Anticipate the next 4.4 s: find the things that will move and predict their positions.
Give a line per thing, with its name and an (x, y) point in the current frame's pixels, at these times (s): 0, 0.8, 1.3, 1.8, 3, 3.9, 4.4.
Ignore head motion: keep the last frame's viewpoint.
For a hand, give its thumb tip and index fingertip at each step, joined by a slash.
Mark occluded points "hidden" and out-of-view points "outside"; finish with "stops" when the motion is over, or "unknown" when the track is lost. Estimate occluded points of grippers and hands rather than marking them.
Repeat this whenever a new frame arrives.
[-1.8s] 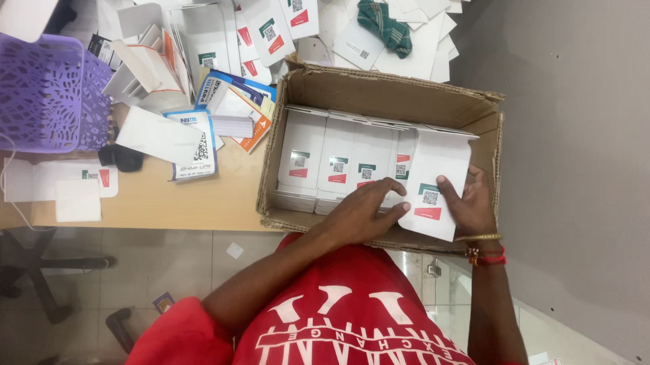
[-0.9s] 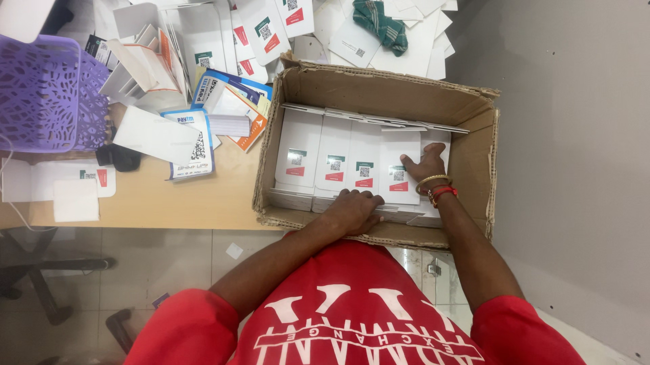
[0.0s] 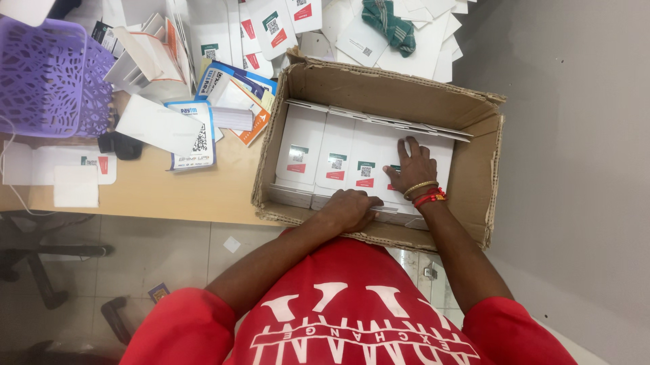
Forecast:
white QR code stand: (397, 162) (367, 152) stops
white QR code stand: hidden hidden hidden hidden (21, 66) outside (159, 1)
blue-bordered Paytm QR card: (192, 134) (192, 134) (192, 134) (192, 134) (194, 134) (184, 145) (184, 145)
left hand: (377, 215)/(378, 205) (374, 216)/(369, 202) (353, 182)/(353, 167) (202, 157)/(192, 147) outside outside outside
right hand: (385, 170)/(402, 142) (385, 167)/(405, 138) (388, 167)/(406, 137) (362, 155)/(370, 145) (408, 166)/(413, 160) (361, 182)/(373, 159) (371, 181)/(377, 163)

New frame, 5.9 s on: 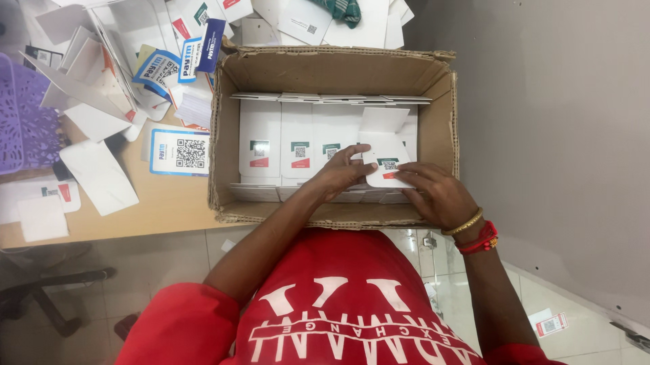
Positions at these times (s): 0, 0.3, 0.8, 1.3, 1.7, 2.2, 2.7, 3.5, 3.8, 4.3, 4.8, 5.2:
white QR code stand: (386, 152) (393, 156) (396, 155) (396, 154) (396, 151) (402, 164) stops
white QR code stand: hidden hidden hidden hidden hidden hidden hidden hidden hidden (60, 112) (92, 99) (132, 119)
left hand: (376, 167)/(368, 150) (380, 165)/(374, 144) (375, 155)/(371, 154) (369, 162)/(366, 149) (366, 172)/(364, 155) (358, 188)/(367, 135) (351, 173)/(368, 136) (348, 166)/(343, 139) (288, 170)/(292, 155) (135, 153)/(128, 147) (115, 128)/(97, 118) (130, 139)/(146, 123)
right hand: (405, 190)/(398, 174) (398, 193)/(397, 178) (398, 185)/(397, 171) (380, 171)/(384, 144) (374, 165)/(383, 125) (372, 168)/(392, 122) (379, 167)/(396, 123) (385, 164)/(403, 123) (386, 168)/(400, 131) (270, 186)/(269, 168) (258, 193)/(259, 179) (257, 204)/(266, 159)

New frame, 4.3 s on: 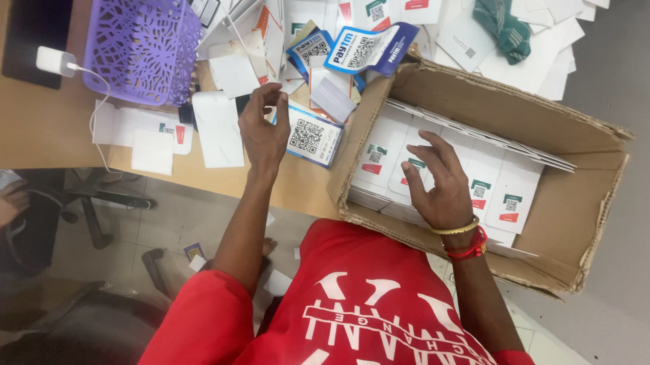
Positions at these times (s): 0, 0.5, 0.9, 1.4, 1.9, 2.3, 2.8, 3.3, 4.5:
white QR code stand: (242, 35) (248, 33) (302, 63) (426, 135) (480, 188) (436, 156) (393, 146) (388, 157) (393, 147)
left hand: (283, 96)/(279, 88) (254, 66)/(240, 52) (291, 81)/(301, 71) (418, 123)/(429, 112) (415, 158)/(418, 149) (412, 169)/(417, 164) (399, 166)/(403, 163) (343, 140)/(348, 139) (257, 42)/(253, 23)
right hand: (406, 167)/(411, 150) (387, 170)/(391, 158) (398, 179)/(429, 140) (444, 193)/(453, 173) (470, 193)/(475, 181) (408, 160)/(414, 154) (387, 189)/(382, 188) (375, 196)/(369, 190) (382, 175)/(377, 174)

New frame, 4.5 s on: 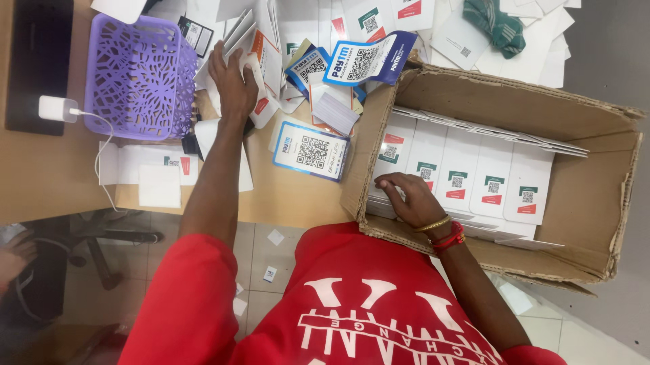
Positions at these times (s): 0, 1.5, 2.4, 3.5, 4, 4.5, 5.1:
white QR code stand: (244, 51) (250, 55) (522, 139) (459, 173) (448, 164) (433, 164) (435, 168)
left hand: (247, 66)/(241, 48) (235, 45)/(234, 45) (439, 131)/(427, 120) (425, 218)/(414, 202) (426, 215)/(410, 204) stops
right hand: (382, 184)/(377, 183) (391, 181)/(385, 179) (512, 169)/(514, 147) (479, 167)/(493, 157) (443, 199)/(433, 187) (436, 210)/(426, 199) outside

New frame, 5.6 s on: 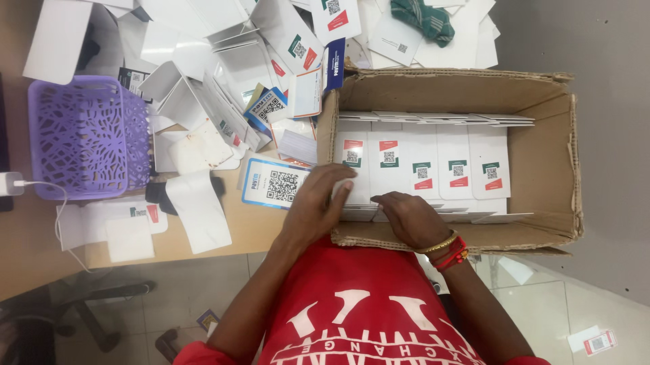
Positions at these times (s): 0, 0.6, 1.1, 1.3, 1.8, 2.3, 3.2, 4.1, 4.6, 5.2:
white QR code stand: (175, 93) (175, 93) (175, 93) (175, 93) (170, 113) (271, 127) (396, 165) (398, 164) (392, 165) (386, 166)
left hand: (350, 185)/(352, 175) (205, 153)/(198, 140) (172, 145)/(160, 135) (174, 96)/(150, 83) (174, 110)/(166, 107) (246, 121)/(265, 123) (356, 172)/(360, 162) (402, 140)/(387, 134) (374, 172)/(365, 163) (369, 180)/(361, 171)
right hand: (381, 207)/(375, 200) (376, 203)/(375, 195) (375, 199)/(375, 193) (375, 201)/(375, 195) (373, 201)/(375, 194) (395, 164)/(403, 138) (449, 163)/(460, 132) (402, 213)/(398, 203) (391, 214)/(394, 211) (376, 209)/(379, 192)

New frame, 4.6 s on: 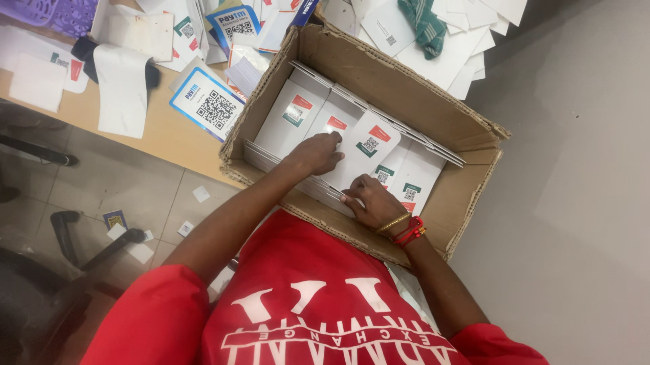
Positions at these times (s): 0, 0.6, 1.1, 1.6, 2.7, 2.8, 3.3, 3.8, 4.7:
white QR code stand: (364, 152) (357, 150) (368, 133) stops
white QR code stand: outside outside outside outside outside outside outside (355, 34) (431, 180)
left hand: (342, 155)/(336, 143) (333, 161)/(330, 149) (355, 165)/(326, 184) (355, 171)/(322, 185) (219, 60)/(215, 48) (247, 12)/outside outside unknown
right hand: (341, 200)/(344, 198) (328, 190)/(337, 177) (333, 185)/(355, 201) (341, 185)/(355, 198) (333, 148)/(339, 137) (330, 147)/(337, 136) (352, 152)/(357, 145) (418, 134)/(424, 124) (470, 182)/(478, 165)

